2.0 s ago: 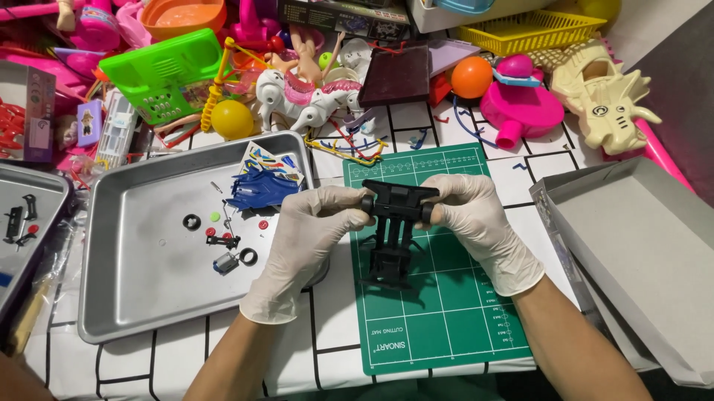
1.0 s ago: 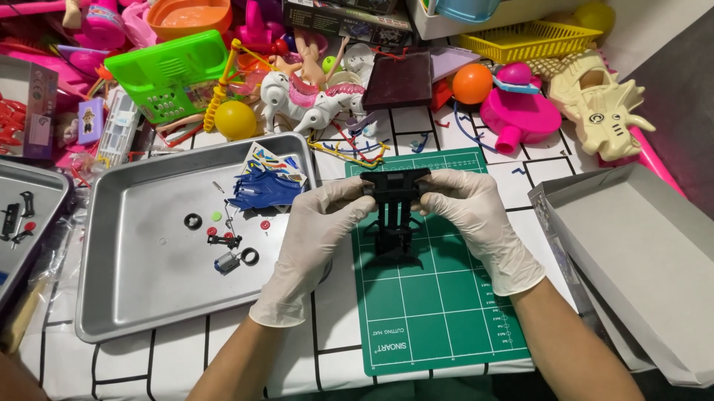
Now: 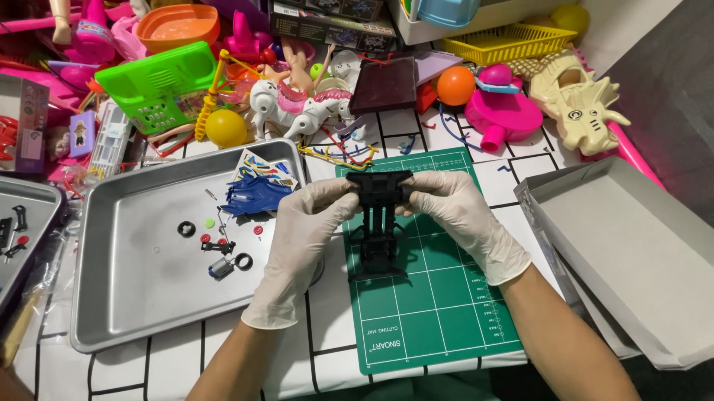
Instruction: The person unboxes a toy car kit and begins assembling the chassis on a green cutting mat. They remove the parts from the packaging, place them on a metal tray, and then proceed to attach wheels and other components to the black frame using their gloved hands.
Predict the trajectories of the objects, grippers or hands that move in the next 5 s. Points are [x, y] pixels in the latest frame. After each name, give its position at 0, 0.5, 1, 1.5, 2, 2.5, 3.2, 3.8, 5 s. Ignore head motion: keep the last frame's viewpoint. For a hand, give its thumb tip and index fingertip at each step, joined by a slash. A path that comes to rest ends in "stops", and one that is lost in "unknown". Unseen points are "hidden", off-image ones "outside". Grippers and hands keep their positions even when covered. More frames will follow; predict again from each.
black toy car chassis: [378, 218] [377, 216] [379, 226] [378, 225] [381, 227] [398, 216] [399, 209] stops
blue car body shell: [253, 196] [253, 196] [253, 196] [253, 196] [253, 196] [253, 196] [229, 180] [211, 200] [211, 200]
colorful sticker sheet: [263, 172] [263, 172] [263, 172] [263, 172] [263, 172] [263, 172] [263, 172] [272, 186] [259, 183]
left hand: [363, 197]/[357, 183] [372, 206]/[363, 187] [373, 211]/[363, 197] [370, 208]/[361, 196] [367, 208]/[363, 201] [337, 198]/[331, 180] [222, 192]/[227, 181] [286, 221]/[287, 180] [295, 220]/[297, 206]
right hand: [405, 196]/[397, 184] [402, 205]/[398, 183] [398, 218]/[399, 195] [398, 212]/[399, 191] [400, 215]/[404, 192] [413, 189]/[415, 171] [419, 180]/[421, 163] stops

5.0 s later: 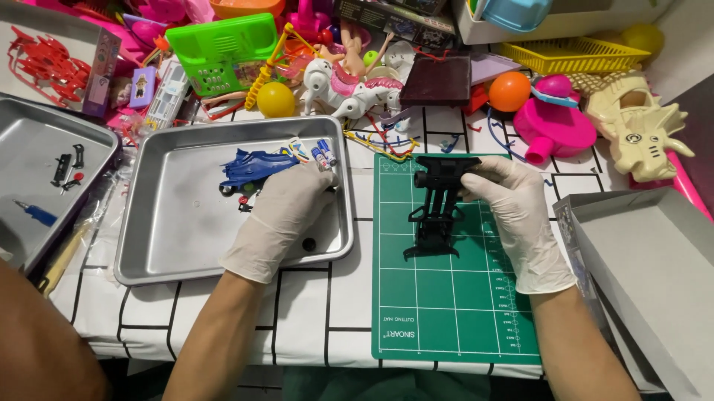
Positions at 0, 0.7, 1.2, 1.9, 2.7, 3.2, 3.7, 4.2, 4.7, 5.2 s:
black toy car chassis: [438, 205] [422, 222] [418, 223] [415, 226] [415, 228] [416, 228] [408, 231] [415, 227] stops
colorful sticker sheet: [307, 156] [295, 169] stops
small black wheel: [312, 202] [312, 202] [312, 202] [312, 202] [312, 202] [312, 202] [312, 202] [312, 202] [312, 202] [329, 182]
thin metal axle: hidden hidden hidden hidden hidden hidden [320, 186] [387, 218] [435, 187] [435, 189]
left hand: [331, 199]/[334, 187] [272, 166]/[274, 151] [261, 178]/[269, 170] [241, 185]/[254, 178] [271, 198]/[268, 192] [268, 175]/[274, 168] [313, 187]/[325, 182] [377, 220]/[385, 213] [307, 206]/[320, 184] [331, 194]/[337, 170]
right hand: [462, 179]/[465, 163] [437, 194]/[449, 165] [432, 206]/[434, 180] [435, 202]/[437, 179] [436, 201]/[437, 180] [432, 203]/[431, 184] [411, 214]/[408, 192] [389, 229]/[384, 216] [443, 191]/[430, 182] [444, 188]/[436, 184]

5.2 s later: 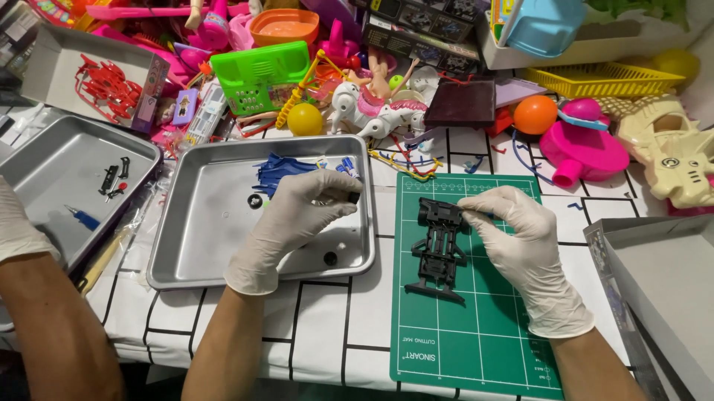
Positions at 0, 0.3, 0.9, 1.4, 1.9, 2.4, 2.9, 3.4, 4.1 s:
small black wheel: [353, 197] [414, 192] [416, 191] [421, 200] [425, 201] [424, 202] [424, 202] [424, 204] [424, 212]
thin metal axle: [459, 208] [457, 212] [455, 207] [432, 204] [434, 207] [433, 209] [434, 207] [433, 210] [432, 216]
left hand: [354, 210]/[361, 187] [416, 203]/[424, 175] [415, 188]/[424, 171] [423, 202]/[429, 184] [425, 203]/[432, 182] [425, 204]/[431, 183] [424, 203]/[431, 183] [425, 205]/[432, 185] [426, 216]/[429, 194]
right hand: [467, 207]/[459, 203] [460, 212]/[458, 205] [463, 201]/[452, 200] [454, 211]/[437, 207] [455, 214]/[439, 201] [453, 219]/[439, 205] [454, 218]/[442, 203] [455, 218]/[442, 205] [456, 221]/[435, 214]

